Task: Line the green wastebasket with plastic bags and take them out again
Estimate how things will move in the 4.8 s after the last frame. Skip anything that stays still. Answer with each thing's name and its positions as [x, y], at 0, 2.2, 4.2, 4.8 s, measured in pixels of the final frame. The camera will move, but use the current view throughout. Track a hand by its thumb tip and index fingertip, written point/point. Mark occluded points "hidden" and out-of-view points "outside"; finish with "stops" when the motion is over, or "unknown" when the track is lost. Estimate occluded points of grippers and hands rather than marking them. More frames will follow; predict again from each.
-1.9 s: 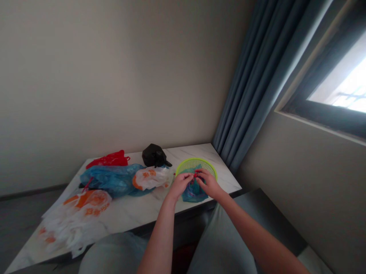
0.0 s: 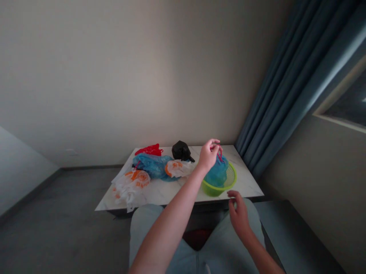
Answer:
blue bag with red drawstring: [217, 173] [166, 185] stops
large white bag with orange print: [130, 185] [131, 188] [211, 238] [234, 241]
left hand: [219, 147]/[220, 144] [125, 194]/[123, 196] [167, 223]/[166, 216] [205, 238]/[212, 220]
right hand: [231, 203]/[228, 196] [228, 231]/[226, 234] [263, 228]/[257, 228] [266, 220]/[262, 221]

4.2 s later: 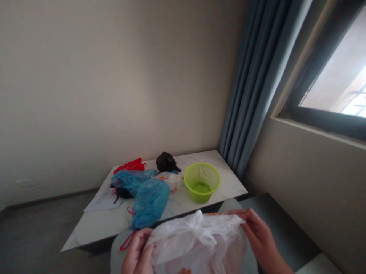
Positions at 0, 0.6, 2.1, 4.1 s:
large white bag with orange print: [197, 244] [219, 240] [217, 223] [203, 181]
left hand: [151, 240]/[150, 233] [193, 245]/[197, 226] [167, 237]/[173, 239] [199, 176]/[198, 174]
right hand: [241, 220]/[237, 222] [242, 212]/[239, 214] [263, 186]/[254, 185] [217, 167]/[220, 170]

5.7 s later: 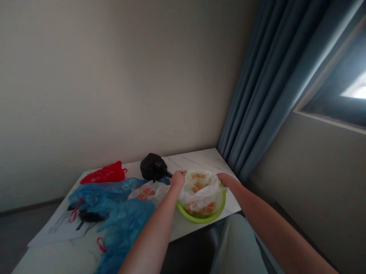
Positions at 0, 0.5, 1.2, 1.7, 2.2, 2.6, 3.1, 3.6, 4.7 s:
left hand: [185, 171]/[185, 176] [184, 173]/[183, 178] [175, 177]/[172, 173] [188, 217]/[187, 204] [185, 214]/[188, 204] [188, 216]/[193, 214] [184, 212]/[188, 209] [185, 211]/[186, 210] [188, 211]/[185, 201]

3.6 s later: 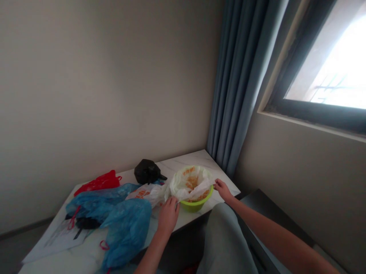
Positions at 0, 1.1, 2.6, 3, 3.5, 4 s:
large white bag with orange print: [192, 184] [197, 188] [196, 188] [196, 188] [195, 189] [194, 194]
left hand: [177, 203]/[179, 203] [180, 204]/[177, 195] [183, 199]/[182, 201] [183, 200]/[181, 200] [182, 202]/[181, 204] [171, 200]/[169, 201]
right hand: [213, 184]/[216, 186] [215, 201]/[213, 192] [221, 198]/[218, 203] [221, 199]/[219, 203] [224, 199]/[222, 202] [222, 212]/[214, 213]

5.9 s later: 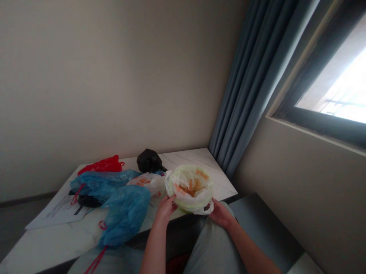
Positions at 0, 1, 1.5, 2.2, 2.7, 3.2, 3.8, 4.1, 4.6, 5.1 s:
green plastic wastebasket: [192, 191] [190, 194] [187, 195] [187, 194] [185, 193] [189, 192] [188, 193] [187, 195] [189, 195] [184, 197]
left hand: [177, 195]/[175, 195] [177, 196]/[175, 192] [172, 194]/[172, 196] [173, 194]/[173, 197] [172, 191]/[170, 190] [179, 194]/[179, 197] [178, 195]/[184, 205] [176, 194]/[185, 205] [183, 200]/[185, 203] [179, 197]/[181, 199]

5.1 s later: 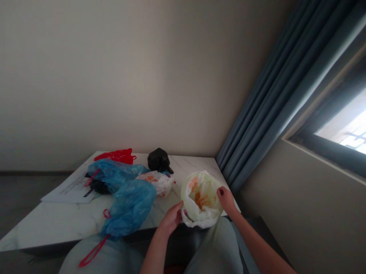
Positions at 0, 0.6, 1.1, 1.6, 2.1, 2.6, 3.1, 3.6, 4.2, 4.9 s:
large white bag with orange print: [201, 199] [194, 199] [195, 200] [194, 201] [194, 197] [194, 186] [194, 184] [202, 193] [201, 207] [201, 207]
left hand: [184, 202]/[185, 204] [174, 191]/[175, 190] [174, 197]/[172, 190] [177, 192]/[179, 187] [164, 192]/[173, 190] [170, 175]/[173, 173] [165, 176]/[168, 173] [195, 188]/[198, 180] [196, 192]/[199, 188] [197, 192]/[196, 187]
right hand: [218, 190]/[217, 194] [212, 197]/[214, 203] [214, 190]/[214, 192] [209, 185]/[209, 191] [221, 176]/[221, 182] [217, 177]/[212, 178] [234, 175]/[231, 176] [220, 175]/[215, 181] [199, 185]/[197, 189] [197, 194]/[194, 197]

